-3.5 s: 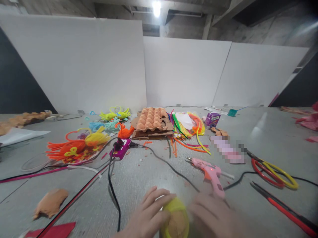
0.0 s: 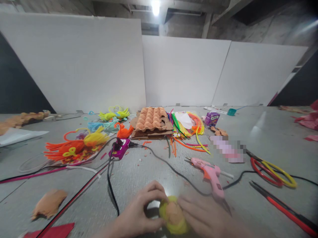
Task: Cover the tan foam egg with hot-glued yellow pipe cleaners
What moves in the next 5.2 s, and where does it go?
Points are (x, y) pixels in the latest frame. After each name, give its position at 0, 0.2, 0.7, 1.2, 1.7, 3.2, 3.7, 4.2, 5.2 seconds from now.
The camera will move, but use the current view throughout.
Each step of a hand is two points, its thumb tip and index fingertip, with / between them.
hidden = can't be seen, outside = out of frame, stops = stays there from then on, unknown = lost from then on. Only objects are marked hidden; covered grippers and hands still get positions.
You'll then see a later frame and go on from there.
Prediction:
tan foam egg wrapped in yellow pipe cleaner: (174, 214) (174, 214) (174, 214) (174, 213) (174, 213) (174, 216) (174, 218) (171, 218) (160, 187)
left hand: (163, 221)/(170, 209) (161, 219)/(169, 209) (160, 217)/(168, 209) (160, 218)/(161, 196) (162, 220)/(164, 193) (162, 222)/(168, 189) (163, 225)/(170, 194) outside/(171, 193) (154, 199)/(157, 182)
right hand: (187, 220)/(179, 215) (187, 221)/(179, 215) (190, 220)/(179, 212) (191, 220)/(180, 212) (188, 220)/(179, 213) (192, 222)/(179, 213) (190, 225)/(177, 216) (192, 222)/(179, 215) (208, 170)/(212, 173)

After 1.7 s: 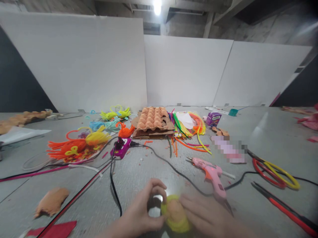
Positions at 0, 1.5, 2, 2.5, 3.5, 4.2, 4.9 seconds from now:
tan foam egg wrapped in yellow pipe cleaner: (176, 213) (175, 215) (175, 218) (173, 218) (162, 187) (161, 187) (161, 184)
pink hot glue gun: (210, 170) (210, 170) (210, 170) (210, 170) (209, 169) (217, 163) (227, 156)
left hand: (164, 219)/(166, 192) (163, 221)/(170, 189) (164, 225)/(172, 194) (168, 237)/(172, 193) (155, 198)/(159, 181) (158, 198)/(158, 176) (157, 192)/(160, 173)
right hand: (189, 220)/(181, 212) (194, 221)/(181, 212) (192, 225)/(178, 216) (194, 222)/(180, 215) (209, 170)/(214, 173) unknown

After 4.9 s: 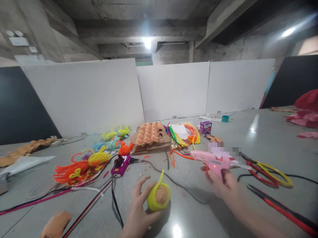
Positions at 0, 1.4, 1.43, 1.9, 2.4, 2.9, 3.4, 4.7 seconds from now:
tan foam egg wrapped in yellow pipe cleaner: (160, 196) (162, 203) (162, 202) (163, 206) (163, 207) (164, 207) (164, 206) (162, 203)
pink hot glue gun: (214, 161) (200, 187) (200, 187) (196, 197) (195, 196) (195, 194) (196, 193) (197, 190)
left hand: (157, 206)/(158, 185) (156, 215)/(162, 192) (156, 215)/(163, 192) (160, 214)/(166, 194) (161, 216)/(168, 195) (161, 216)/(167, 194) (160, 216)/(166, 194) (157, 215)/(162, 191)
right hand: (210, 169)/(207, 167) (195, 195)/(195, 205) (196, 198)/(196, 207) (198, 207)/(194, 203) (197, 206)/(194, 212) (197, 204)/(199, 214) (196, 202)/(197, 207) (198, 198)/(202, 207)

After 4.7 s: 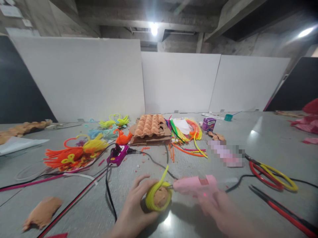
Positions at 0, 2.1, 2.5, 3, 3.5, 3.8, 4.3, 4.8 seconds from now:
tan foam egg wrapped in yellow pipe cleaner: (159, 196) (157, 192) (159, 196) (166, 217) (173, 233) (171, 229) (171, 222) (171, 223)
pink hot glue gun: (199, 187) hidden (210, 171) (208, 175) stops
left hand: (153, 208)/(161, 185) (154, 202)/(154, 181) (152, 208)/(158, 184) (158, 223)/(165, 206) outside/(180, 227) outside/(176, 219) (156, 225)/(169, 219) (158, 225)/(172, 218)

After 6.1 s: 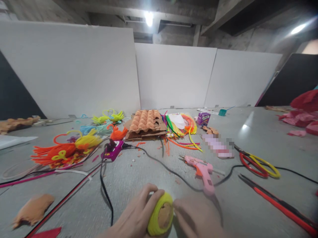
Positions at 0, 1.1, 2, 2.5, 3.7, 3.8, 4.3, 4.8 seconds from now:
tan foam egg wrapped in yellow pipe cleaner: (161, 215) (163, 216) (163, 213) (162, 212) (169, 206) stops
left hand: (158, 223)/(167, 194) outside/(165, 207) outside/(164, 204) (162, 235)/(163, 202) (157, 211)/(161, 195) (157, 211)/(162, 192) (160, 214)/(166, 202) (159, 208)/(164, 203)
right hand: (180, 207)/(172, 213) (189, 209)/(171, 205) (180, 206)/(171, 209) (179, 209)/(169, 210) (178, 214)/(168, 201) (178, 213)/(168, 202) (178, 213)/(167, 203) (182, 213)/(171, 202)

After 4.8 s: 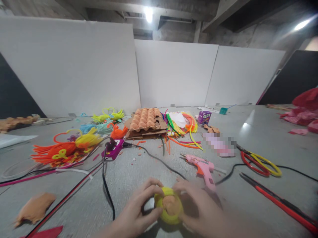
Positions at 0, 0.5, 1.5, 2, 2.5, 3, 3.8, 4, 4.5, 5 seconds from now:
tan foam egg wrapped in yellow pipe cleaner: (169, 206) (169, 205) (167, 216) (167, 218) stops
red and black snips: (270, 195) (270, 195) (270, 195) (270, 195) (270, 195) (270, 195) (274, 197) (243, 193) (196, 201) (196, 203)
left hand: (160, 207)/(166, 202) (159, 207)/(166, 200) (163, 232)/(168, 217) outside/(169, 222) outside/(169, 216) outside/(169, 216) (164, 234)/(169, 213) (163, 233)/(169, 214) (163, 236)/(170, 213) (163, 236)/(170, 212)
right hand: (183, 212)/(172, 201) (182, 212)/(174, 201) (183, 218)/(169, 210) (182, 221)/(172, 220) (181, 221)/(173, 216) (182, 220)/(173, 215) (254, 183)/(248, 182) (227, 186)/(213, 175) (191, 203)/(178, 200) (188, 206)/(177, 198)

